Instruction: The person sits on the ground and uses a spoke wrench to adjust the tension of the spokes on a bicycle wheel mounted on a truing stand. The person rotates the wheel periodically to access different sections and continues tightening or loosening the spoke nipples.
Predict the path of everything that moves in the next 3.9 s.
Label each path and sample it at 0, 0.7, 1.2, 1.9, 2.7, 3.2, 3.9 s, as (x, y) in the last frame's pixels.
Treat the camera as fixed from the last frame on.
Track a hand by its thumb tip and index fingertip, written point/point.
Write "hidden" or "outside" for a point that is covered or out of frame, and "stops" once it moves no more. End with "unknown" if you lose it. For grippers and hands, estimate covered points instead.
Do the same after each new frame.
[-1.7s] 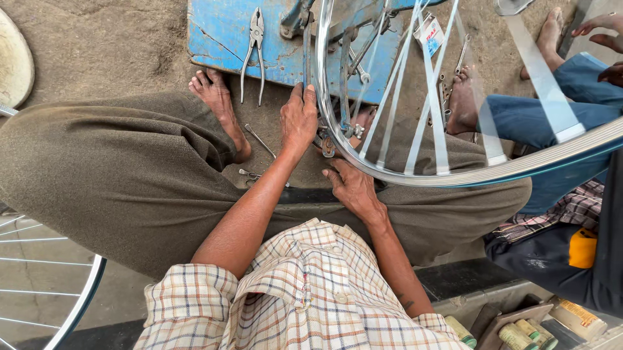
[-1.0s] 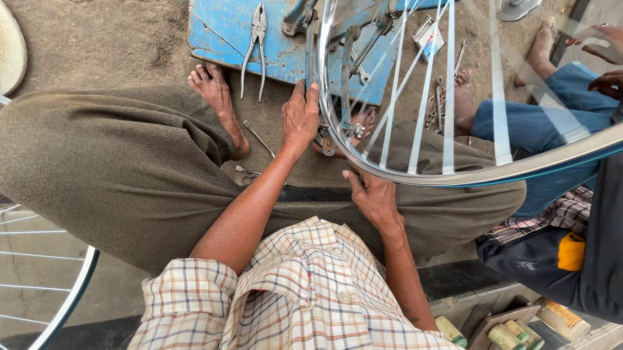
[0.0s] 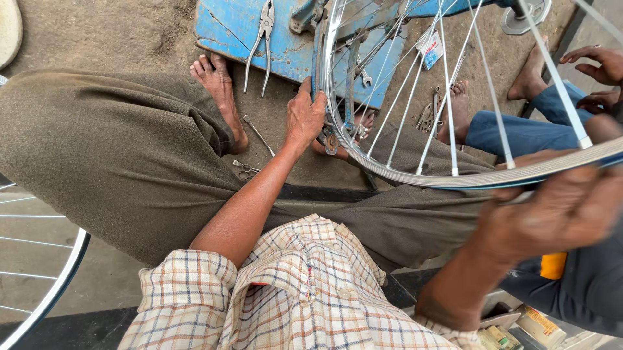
bicycle wheel with silver and blue rim: (471, 83) (470, 80) (472, 79) (475, 75) (477, 74) stops
left hand: (321, 94)/(313, 81) (322, 96)/(317, 84) (322, 95)/(318, 83) (324, 96)/(317, 81) (325, 94)/(318, 82) (324, 94)/(321, 84) (330, 85)/(310, 70)
right hand: (569, 184)/(556, 156) (339, 170)/(344, 160) (349, 161)/(354, 154) (353, 159)/(358, 147) (351, 162)/(362, 141) (354, 160)/(369, 136) (355, 157)/(361, 141)

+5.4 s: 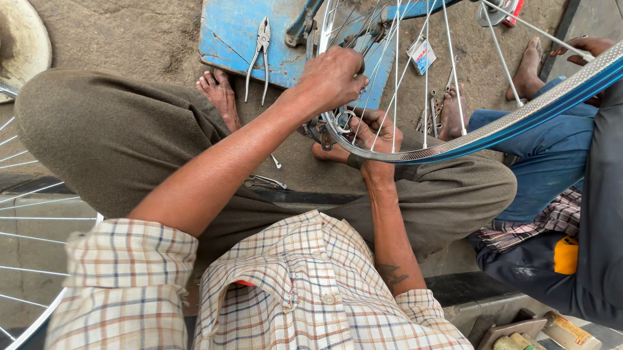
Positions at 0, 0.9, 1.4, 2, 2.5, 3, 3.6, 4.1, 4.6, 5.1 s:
bicycle wheel with silver and blue rim: (458, 68) (458, 77) (456, 78) (454, 78) (457, 75) (457, 76) (457, 76) (460, 79) stops
ring-shaped metal spoke wrench: (345, 121) (358, 113) (363, 122) (353, 118) (352, 119) (350, 120) (352, 127) (358, 132) (366, 139) (353, 129)
left hand: (363, 83)/(351, 83) (362, 100)/(355, 104) (362, 89)/(355, 94) (362, 105)/(357, 102) (359, 112)/(357, 106) (355, 121)/(356, 109) (354, 130)/(344, 117) (354, 120)/(346, 110) (363, 139)/(376, 131) (348, 129)/(344, 117)
right hand: (355, 120)/(357, 111) (377, 110)/(373, 107) (373, 125)/(375, 114) (356, 127)/(359, 116) (360, 129)/(361, 115) (357, 129)/(358, 116) (361, 139)/(360, 127) (354, 128)/(348, 117) (384, 149)/(370, 142) (368, 146)/(368, 130)

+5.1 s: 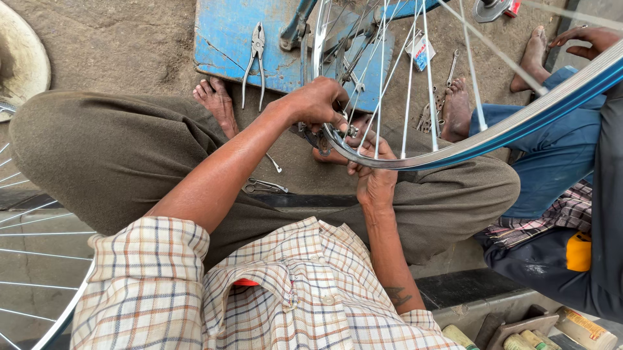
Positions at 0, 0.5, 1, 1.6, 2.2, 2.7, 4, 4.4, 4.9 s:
bicycle wheel with silver and blue rim: (458, 73) (455, 74) (455, 76) (452, 75) (454, 79) (452, 77) (449, 70) (441, 71) (451, 67)
ring-shaped metal spoke wrench: (349, 130) (342, 127) (342, 132) (344, 140) (368, 137) (369, 137) (363, 137) stops
left hand: (343, 130)/(339, 118) (348, 130)/(334, 110) (355, 117)/(341, 99) (361, 104)/(345, 71) (350, 90)/(343, 53) (371, 113)/(348, 102) (385, 101)/(352, 101) (428, 93)/(381, 111) (372, 101)/(341, 95)
right hand: (364, 147)/(364, 130) (351, 138)/(354, 119) (340, 131)/(343, 113) (343, 136)/(348, 128) (374, 142)/(377, 130) (375, 144)/(378, 133) (368, 142)/(371, 130) (365, 141)/(370, 133) (368, 141)/(373, 128)

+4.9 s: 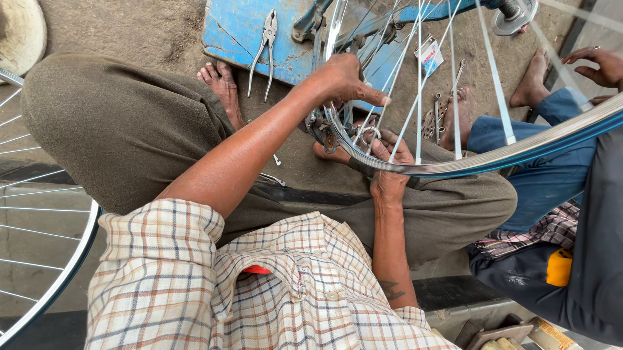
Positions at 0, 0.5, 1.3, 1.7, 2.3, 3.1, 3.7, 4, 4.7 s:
bicycle wheel with silver and blue rim: (467, 80) (463, 78) (454, 75) (451, 72) (462, 70) (463, 67) (466, 65) (466, 62) (470, 58)
left hand: (386, 103)/(354, 94) (359, 12)/(344, 13) (443, 39)/(446, 1) (454, 88)/(476, 48) outside/(339, 36) outside/(350, 36) outside/(342, 37) outside/(340, 35) (370, 7)/(352, 39)
right hand: (376, 142)/(382, 131) (384, 140)/(389, 131) stops

